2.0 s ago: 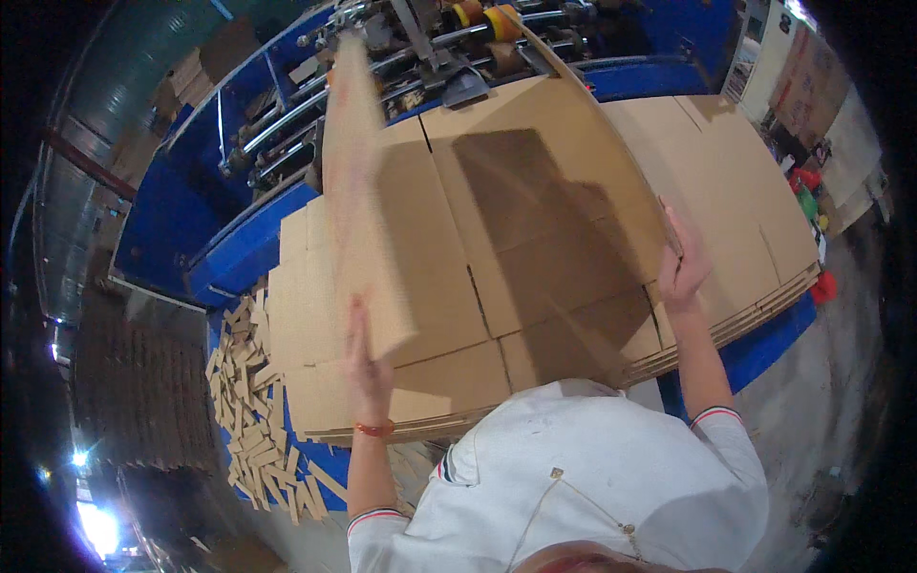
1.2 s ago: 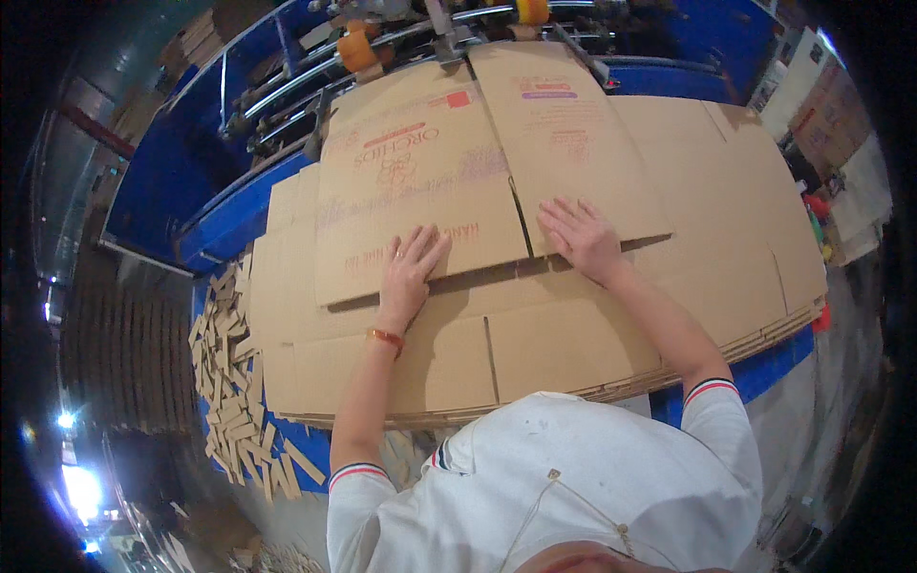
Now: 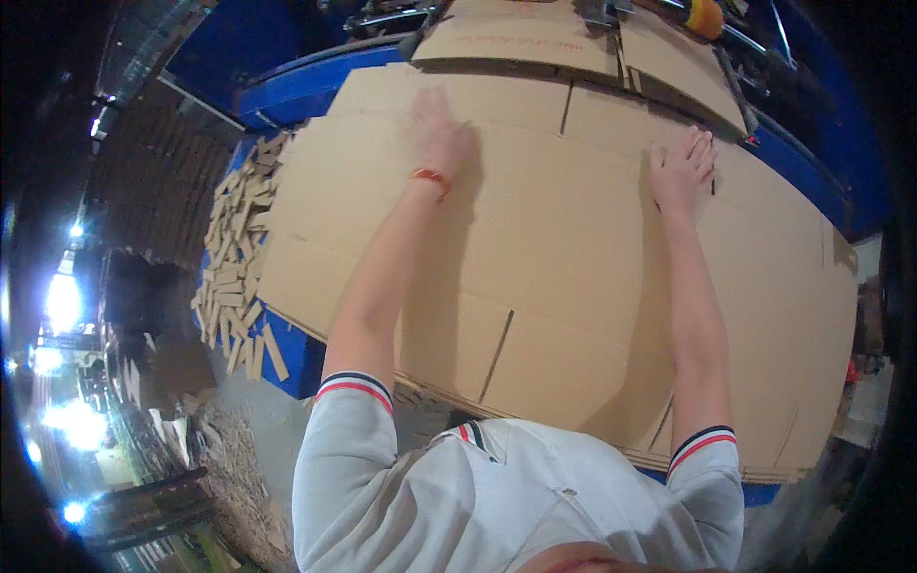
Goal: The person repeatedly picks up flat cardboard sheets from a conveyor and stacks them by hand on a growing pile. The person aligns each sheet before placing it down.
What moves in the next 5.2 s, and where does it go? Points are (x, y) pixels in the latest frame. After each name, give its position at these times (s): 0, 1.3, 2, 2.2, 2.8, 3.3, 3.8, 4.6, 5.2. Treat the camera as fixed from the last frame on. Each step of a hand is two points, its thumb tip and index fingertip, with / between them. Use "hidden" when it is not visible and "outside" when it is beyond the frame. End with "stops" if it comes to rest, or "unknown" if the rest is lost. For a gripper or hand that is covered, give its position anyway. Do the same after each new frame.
printed cardboard box sheet: (559, 236) (675, 295) (580, 335) (563, 337) (592, 221) (589, 143) (605, 29) stops
stack of flat cardboard sheets: (559, 265) (559, 265) (559, 265) (559, 265) (559, 265) (559, 265) (559, 265) (633, 294) (595, 270)
left hand: (466, 125)/(438, 90) (263, 386)/(253, 323) (222, 233)/(214, 217) (249, 237)/(242, 224) (428, 288)/(468, 266) (450, 208)/(491, 186) (382, 192)/(369, 165) (431, 297)/(424, 271) (329, 325)/(343, 305)
right hand: (655, 144)/(696, 128) (658, 158)/(678, 142) (746, 482)/(748, 465) (753, 493)/(761, 479) (697, 360)/(727, 331) (605, 269)/(616, 229) (699, 286)/(721, 257) (622, 434)/(623, 408) (699, 459)/(697, 444)

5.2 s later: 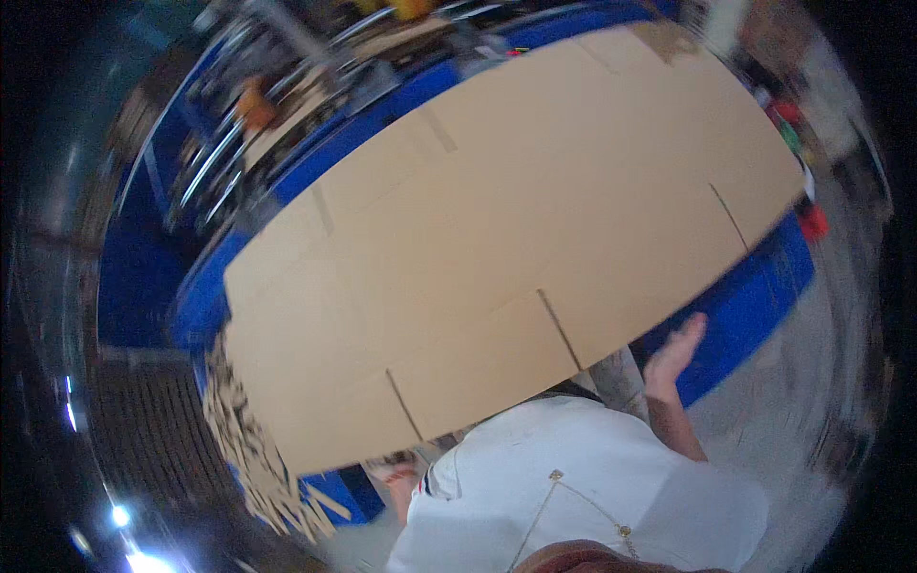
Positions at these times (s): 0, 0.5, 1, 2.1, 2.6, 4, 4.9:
printed cardboard box sheet: (494, 236) (436, 254) (434, 244) (412, 274) (388, 245) (321, 141) (274, 128)
printed cardboard box sheet: hidden hidden hidden hidden (661, 172) (661, 172) (381, 287)
stack of flat cardboard sheets: (502, 258) (442, 281) (442, 260) (463, 259) stops
left hand: (335, 444)/(337, 424) (310, 425)/(288, 449) (266, 372)/(261, 383) (206, 411)/(196, 402) (309, 370)/(283, 350) (347, 201)/(336, 172) (256, 346)/(242, 358)
right hand: (699, 324)/(692, 312) (677, 269)/(698, 261) (631, 258)/(640, 239) (752, 272)/(745, 261) (635, 236)/(638, 214) (480, 110)/(477, 80) (499, 117)/(498, 111)

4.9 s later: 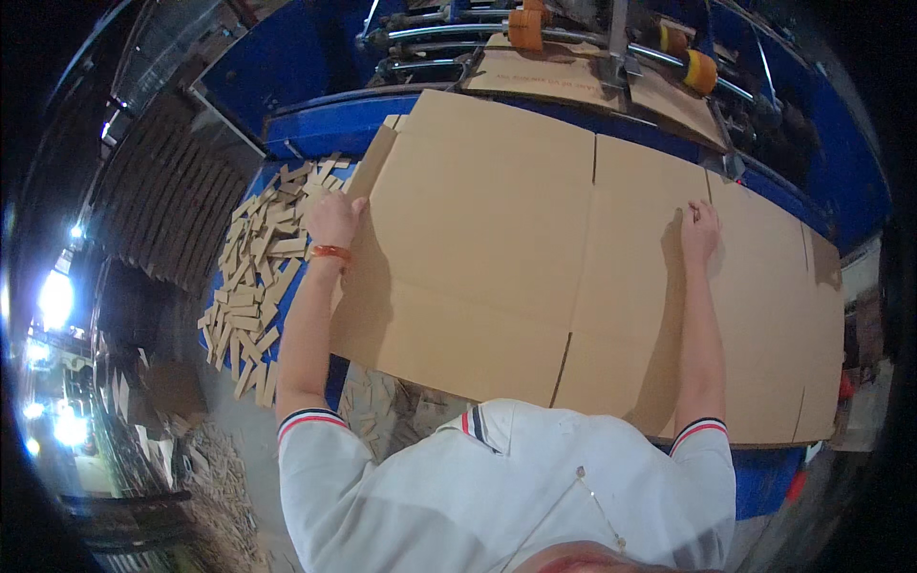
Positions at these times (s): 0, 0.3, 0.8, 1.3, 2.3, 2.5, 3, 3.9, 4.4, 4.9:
printed cardboard box sheet: (595, 265) (615, 292) (586, 275) (644, 266) (620, 148) (605, 111) (563, 62) (563, 62) hidden hidden
printed cardboard box sheet: hidden hidden hidden (778, 337) (778, 337) (778, 337) (571, 239) (555, 250) (564, 256) (652, 307)
left hand: (365, 206)/(339, 205) (243, 259)/(316, 216) (294, 249)/(285, 232) (376, 264)/(369, 244) (514, 195)/(547, 176) (525, 166)/(539, 139) (386, 142)/(370, 152) (345, 201)/(338, 209) (315, 151)/(296, 147) (381, 354)/(380, 305)
right hand: (693, 210)/(694, 205) (713, 297)/(710, 286) (765, 468)/(762, 457) (727, 372)/(747, 353) (673, 240)/(672, 207) (669, 210)/(682, 183) (684, 224)/(687, 209) (682, 221)/(684, 210) (670, 218)/(673, 206) (698, 366)/(715, 347)

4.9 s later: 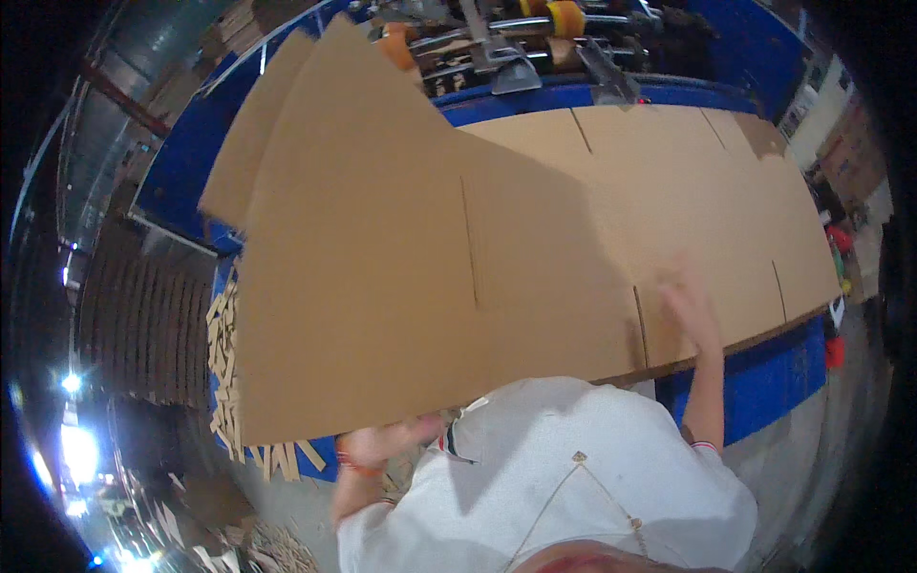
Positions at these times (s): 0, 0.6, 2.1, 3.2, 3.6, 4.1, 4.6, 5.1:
printed cardboard box sheet: (516, 244) (513, 239) (474, 69) (474, 69) (474, 69) hidden hidden hidden
printed cardboard box sheet: hidden (431, 382) (431, 382) (489, 255) (500, 241) (494, 249) (517, 201) (509, 185)
left hand: (354, 386)/(344, 347) (274, 317)/(266, 312) (336, 261)/(316, 245) (195, 372)/(226, 303) (260, 341)/(247, 331) (288, 322)/(279, 313) (448, 324)/(476, 296) (441, 284)/(468, 256)
right hand: (672, 287)/(682, 262) (786, 337)/(791, 325) (596, 244)/(593, 217) (626, 283)/(638, 250) (782, 331)/(781, 326) (720, 315)/(736, 298) (608, 304)/(593, 284) (593, 268)/(575, 245)

